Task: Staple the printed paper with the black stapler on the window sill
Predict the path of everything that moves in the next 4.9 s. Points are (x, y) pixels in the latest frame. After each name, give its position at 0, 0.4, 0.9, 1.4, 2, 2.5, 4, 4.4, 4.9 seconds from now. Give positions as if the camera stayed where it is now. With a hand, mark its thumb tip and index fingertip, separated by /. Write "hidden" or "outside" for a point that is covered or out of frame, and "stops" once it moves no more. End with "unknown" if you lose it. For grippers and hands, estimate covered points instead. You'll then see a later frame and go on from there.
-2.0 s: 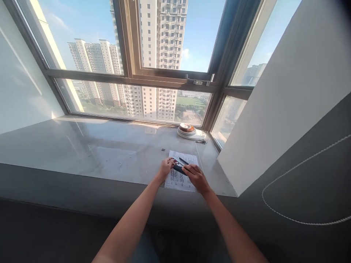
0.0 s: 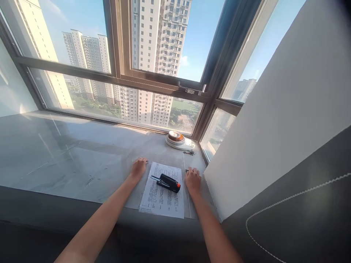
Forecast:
black stapler: (168, 183) (168, 183) (167, 184) (166, 183) (166, 183) (166, 182) (188, 188) (186, 189) (151, 177)
printed paper: (163, 190) (163, 190) (163, 190) (163, 190) (163, 190) (163, 190) (184, 198) (180, 197) (146, 183)
strip of staples: (147, 162) (150, 164) (154, 175) (154, 177) hidden hidden hidden hidden hidden
strip of staples: (186, 170) (187, 171) (147, 159) stops
left hand: (145, 163)/(148, 163) (147, 170)/(151, 168) (154, 175)/(158, 175) (156, 175)/(158, 176) (158, 180)/(160, 178) (158, 182)/(160, 180) (141, 180)/(143, 174) (130, 180)/(132, 173) (113, 179)/(112, 173)
right hand: (188, 173)/(188, 169) (189, 173)/(190, 166) (170, 183)/(168, 181) (168, 185)/(168, 181) (168, 185)/(168, 182) (168, 185)/(168, 182) (193, 186)/(189, 183) (181, 174)/(182, 167) (147, 165)/(148, 159)

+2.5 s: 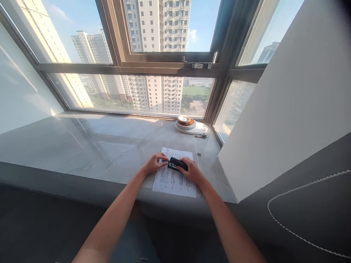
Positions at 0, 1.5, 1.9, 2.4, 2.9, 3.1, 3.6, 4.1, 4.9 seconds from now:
black stapler: (177, 164) (200, 169) (199, 171) (163, 160) (165, 161) (177, 164) (180, 164) (190, 164) (200, 162)
printed paper: (175, 172) (196, 178) (193, 178) (159, 166) (161, 167) (175, 169) (178, 169) (180, 170) (168, 173)
left hand: (168, 164)/(170, 162) (153, 163)/(154, 158) (143, 163)/(144, 157) (128, 163)/(127, 158) (126, 162)/(124, 157) (125, 163)/(127, 161) (161, 167)/(162, 160) (165, 169)/(167, 163) (182, 172)/(185, 164)
right hand: (178, 167)/(178, 164) (204, 167)/(201, 164) (192, 156)/(193, 150) (158, 150)/(158, 144) (160, 151)/(159, 143) (171, 153)/(169, 146) (189, 148)/(185, 147) (193, 167)/(190, 159) (205, 163)/(201, 156)

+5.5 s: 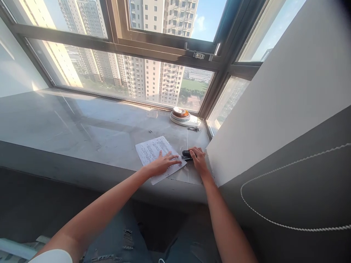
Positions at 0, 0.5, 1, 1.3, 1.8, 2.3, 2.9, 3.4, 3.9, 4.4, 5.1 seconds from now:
black stapler: (189, 155) (190, 156) (189, 157) (188, 157) (187, 155) (182, 155) (181, 153) (182, 153) (182, 155) (182, 152) (192, 152)
printed paper: (160, 159) (163, 155) (166, 156) (166, 158) (169, 160) (169, 160) (169, 159) (169, 159) stops
left hand: (165, 164)/(182, 162) (170, 163)/(180, 162) (175, 164)/(180, 160) (178, 167)/(180, 155) (176, 166)/(180, 164) (177, 170)/(183, 166) (178, 170)/(185, 160) (172, 168)/(179, 160) (172, 168)/(178, 162) (172, 168)/(178, 160) (170, 166)/(176, 156)
right hand: (191, 152)/(187, 154) (191, 151)/(187, 155) (189, 152)/(188, 157) (188, 153)/(185, 156) (184, 151)/(186, 158) (180, 148)/(181, 155) (180, 146)/(179, 151) (179, 148)/(178, 152) (178, 150)/(178, 152) (181, 145)/(180, 148) (196, 154)/(197, 149)

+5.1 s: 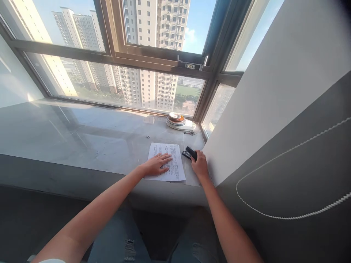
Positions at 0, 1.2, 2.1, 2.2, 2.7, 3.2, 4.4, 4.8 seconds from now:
black stapler: (190, 154) (165, 163) (168, 165) (167, 165) (164, 165) (164, 165) (148, 159) (160, 157)
left hand: (169, 169)/(175, 159) (153, 160)/(158, 157) (154, 155)/(158, 156) (154, 154)/(158, 156) (154, 154)/(156, 155) (154, 157)/(156, 156) unknown
right hand: (193, 156)/(194, 151) (166, 165)/(167, 157) (178, 159)/(172, 158) (177, 159)/(172, 158) (174, 158)/(170, 158) (166, 167)/(167, 161) (152, 163)/(144, 158) (165, 160)/(161, 154)

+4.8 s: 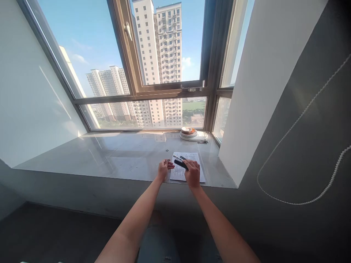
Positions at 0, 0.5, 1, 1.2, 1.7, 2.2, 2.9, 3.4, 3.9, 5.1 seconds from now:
black stapler: (182, 162) (186, 164) (187, 163) (187, 163) (187, 163) (187, 163) (187, 163) (187, 163) (188, 165) (188, 168)
strip of staples: (169, 164) (175, 165) (178, 166) (178, 163) hidden hidden hidden hidden (207, 154) (207, 154)
left hand: (169, 158)/(171, 161) (177, 164)/(177, 165) (178, 166)/(179, 167) (177, 164)/(179, 165) (173, 160)/(177, 167) (172, 158)/(174, 163) (165, 153)/(169, 151) (165, 161)/(169, 160) (165, 163)/(168, 164) (177, 164)/(178, 164)
right hand: (186, 166)/(182, 161) (184, 166)/(184, 160) (182, 167)/(178, 169) (181, 165)/(179, 166) (205, 155)/(203, 157) (205, 160)/(203, 159) (203, 156)/(200, 155) (205, 156)/(204, 156) (187, 169)/(188, 162) (189, 170)/(188, 165)

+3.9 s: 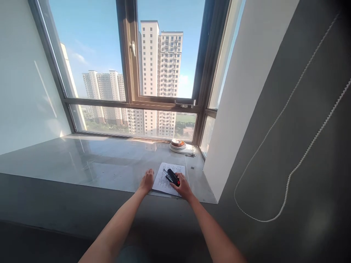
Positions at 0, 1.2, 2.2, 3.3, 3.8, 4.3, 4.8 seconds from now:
black stapler: (173, 178) (173, 180) (172, 179) (171, 180) (172, 181) (189, 185) (185, 181)
printed paper: (169, 179) (169, 179) (169, 179) (169, 179) (170, 180) (186, 184) (181, 182)
left hand: (152, 174)/(154, 175) (163, 176)/(164, 176) (164, 175)/(164, 177) (160, 182)/(163, 171) (151, 180)/(153, 173) (144, 180)/(147, 173) (145, 180)/(147, 173)
right hand: (172, 182)/(174, 175) (174, 183)/(174, 178) (174, 183)/(174, 178) (174, 183)/(174, 179) (174, 184)/(175, 180) (198, 173)/(196, 174) (183, 170)/(184, 166)

